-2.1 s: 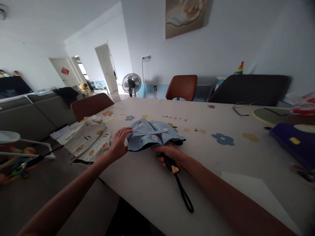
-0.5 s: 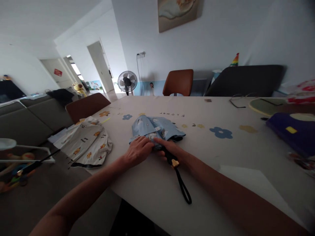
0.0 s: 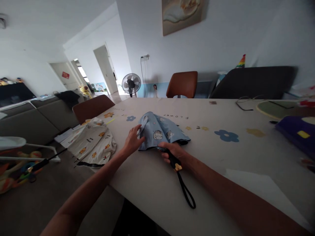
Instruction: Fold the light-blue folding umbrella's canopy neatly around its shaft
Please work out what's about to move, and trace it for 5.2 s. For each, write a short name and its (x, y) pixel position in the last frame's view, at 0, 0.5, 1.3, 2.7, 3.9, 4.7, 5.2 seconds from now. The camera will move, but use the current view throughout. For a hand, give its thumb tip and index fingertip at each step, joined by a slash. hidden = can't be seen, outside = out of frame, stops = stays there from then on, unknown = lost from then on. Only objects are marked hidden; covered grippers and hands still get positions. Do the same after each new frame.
light-blue folding umbrella: (160, 134) (162, 130) (159, 134) (161, 128) (162, 128) (172, 128) (173, 127)
left hand: (142, 137)/(142, 127) (132, 126)/(130, 120) (133, 114)/(137, 122) (157, 117)/(156, 118) (156, 117)/(159, 117) (160, 122)/(156, 120) (192, 134)/(199, 124)
right hand: (158, 144)/(162, 147) (160, 144)/(164, 151) (157, 147)/(161, 152) (158, 143)/(161, 147) (158, 147)/(152, 145) (162, 145)/(165, 146) (160, 143)/(162, 149)

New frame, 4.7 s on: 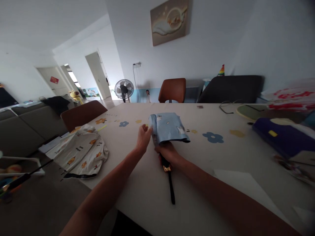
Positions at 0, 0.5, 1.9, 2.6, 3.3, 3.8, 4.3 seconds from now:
left hand: (152, 127)/(149, 125) (182, 137)/(187, 128) (133, 135)/(137, 132) (135, 140)/(139, 137) (141, 116)/(141, 123) (140, 121)/(142, 126) (144, 123)/(144, 117)
right hand: (155, 150)/(157, 150) (152, 147)/(154, 154) (155, 146)/(160, 147) (161, 133)/(162, 145) (157, 143)/(160, 151) stops

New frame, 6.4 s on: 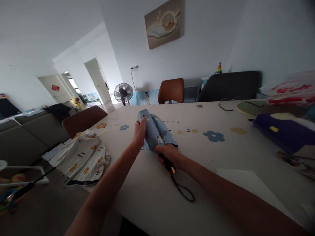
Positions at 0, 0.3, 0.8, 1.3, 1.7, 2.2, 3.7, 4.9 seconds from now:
light-blue folding umbrella: (155, 134) (156, 131) (154, 136) (155, 133) (160, 133) (153, 133) (153, 138) (153, 140)
left hand: (145, 118)/(144, 119) (158, 137)/(156, 134) (154, 136)/(155, 137) (151, 133)/(153, 133) (158, 135)/(158, 136) (147, 136)/(149, 135) (143, 131)/(150, 136) unknown
right hand: (154, 150)/(159, 152) (153, 150)/(157, 152) (152, 159)/(153, 158) (148, 155)/(151, 157) (152, 153)/(154, 153) (150, 141)/(148, 146) (148, 148)/(146, 157) (146, 156)/(146, 162)

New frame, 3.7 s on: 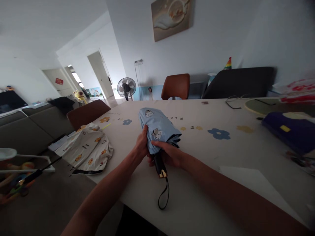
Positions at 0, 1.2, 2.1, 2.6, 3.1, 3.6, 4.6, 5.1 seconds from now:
light-blue folding umbrella: (157, 132) (157, 135) (162, 138) (160, 136) (158, 135) (157, 134) (152, 135) (152, 134)
right hand: (151, 142)/(150, 151) (149, 150)/(149, 156) (148, 152)/(153, 156) (149, 149)/(155, 154) (151, 145)/(156, 150) (155, 139)/(159, 148) (153, 148)/(160, 157) (153, 147)/(160, 156)

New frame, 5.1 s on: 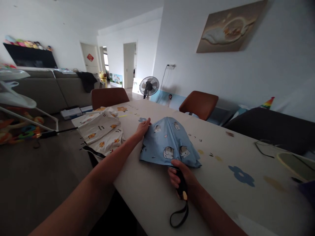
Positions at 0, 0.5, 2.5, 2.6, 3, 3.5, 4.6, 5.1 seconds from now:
light-blue folding umbrella: (171, 145) (171, 145) (172, 149) (172, 149) (172, 148) (186, 149) (190, 148) (183, 144)
left hand: (150, 119)/(151, 127) (153, 123)/(153, 125) (157, 127)/(152, 130) unknown
right hand: (170, 160)/(174, 172) (171, 160)/(175, 173) (171, 159)/(175, 170) (171, 159)/(175, 169) (171, 159)/(175, 170) (170, 159)/(172, 169) (177, 155)/(181, 165) (171, 159)/(173, 167)

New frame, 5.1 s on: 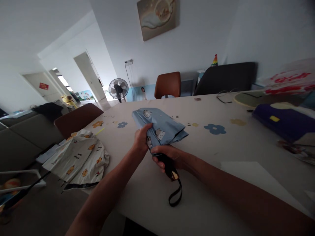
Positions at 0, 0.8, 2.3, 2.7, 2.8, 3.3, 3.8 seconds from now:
light-blue folding umbrella: (156, 131) (158, 128) (152, 136) (151, 136) (150, 138) (153, 136) (156, 137)
left hand: (153, 124)/(153, 125) (158, 126)/(157, 123) (143, 121)/(144, 121) (140, 119)/(142, 120) (135, 118)/(136, 119) (132, 118)/(134, 120) (152, 115)/(148, 115)
right hand: (151, 150)/(155, 157) (155, 151)/(158, 152) (148, 156)/(147, 158) (150, 159)/(156, 163) (150, 162)/(154, 166) (150, 158)/(155, 162) (150, 158)/(154, 161)

